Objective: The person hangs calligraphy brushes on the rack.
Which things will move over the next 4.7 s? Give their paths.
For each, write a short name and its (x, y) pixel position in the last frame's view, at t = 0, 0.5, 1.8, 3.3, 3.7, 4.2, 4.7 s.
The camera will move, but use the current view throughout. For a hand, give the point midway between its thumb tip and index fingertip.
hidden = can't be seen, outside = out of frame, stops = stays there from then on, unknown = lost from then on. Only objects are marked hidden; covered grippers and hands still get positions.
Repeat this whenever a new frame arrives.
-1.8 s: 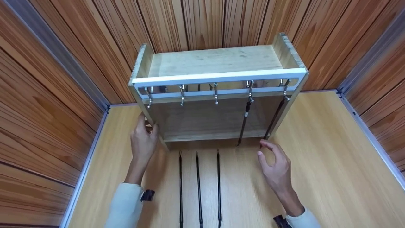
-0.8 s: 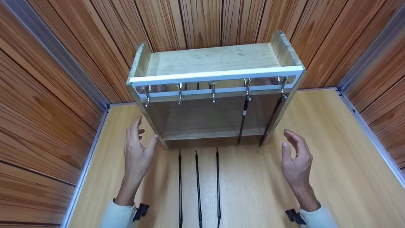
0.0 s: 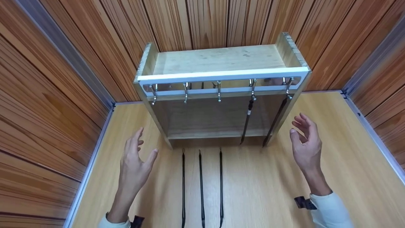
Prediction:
left hand: (153, 139) (146, 149) (158, 181) (175, 184) (181, 184) (186, 187) (186, 187)
right hand: (300, 123) (294, 116) (289, 106) stops

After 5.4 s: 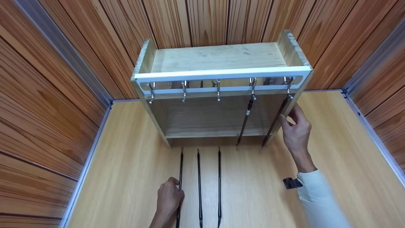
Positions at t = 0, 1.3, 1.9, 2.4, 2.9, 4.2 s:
dark calligraphy brush: (180, 189) (181, 173) (182, 163) (173, 155) (165, 150) (159, 145)
left hand: (182, 188) (184, 175) (184, 167) (177, 162) (169, 157) (164, 151)

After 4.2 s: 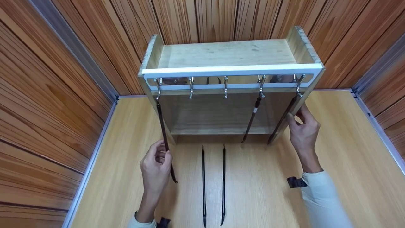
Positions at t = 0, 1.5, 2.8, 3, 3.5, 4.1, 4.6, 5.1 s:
dark calligraphy brush: (165, 141) (167, 133) (171, 123) stops
left hand: (170, 148) (172, 141) (170, 141) (171, 143) (169, 148) (169, 162) (171, 174) (178, 180)

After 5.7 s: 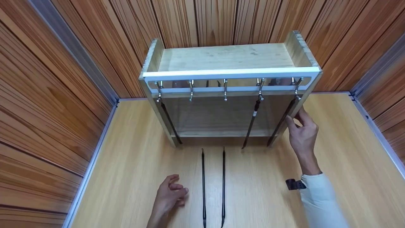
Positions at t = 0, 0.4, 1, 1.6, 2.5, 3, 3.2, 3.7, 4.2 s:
left hand: (186, 184) (190, 183) (197, 184) (203, 186) (206, 188) (205, 190) (206, 190) (207, 189) (211, 188)

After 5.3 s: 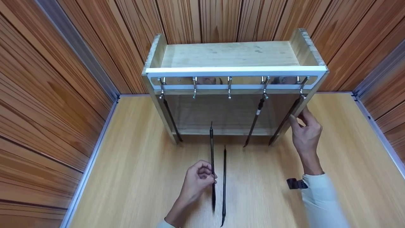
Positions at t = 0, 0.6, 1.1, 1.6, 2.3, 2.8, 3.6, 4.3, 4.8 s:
dark calligraphy brush: (213, 168) (210, 163) (203, 157) (197, 151) (196, 144) (196, 141) (197, 139) stops
left hand: (216, 175) (213, 168) (207, 162) (202, 158) (200, 152) (200, 149) (200, 147) stops

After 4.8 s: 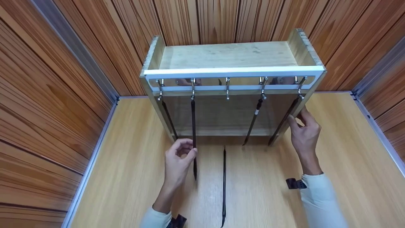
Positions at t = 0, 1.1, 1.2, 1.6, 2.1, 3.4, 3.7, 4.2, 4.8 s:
dark calligraphy brush: (194, 139) (198, 122) stops
left hand: (198, 147) (195, 142) (194, 143) (195, 144) (205, 151) (208, 181) (211, 184) (221, 189) (226, 189)

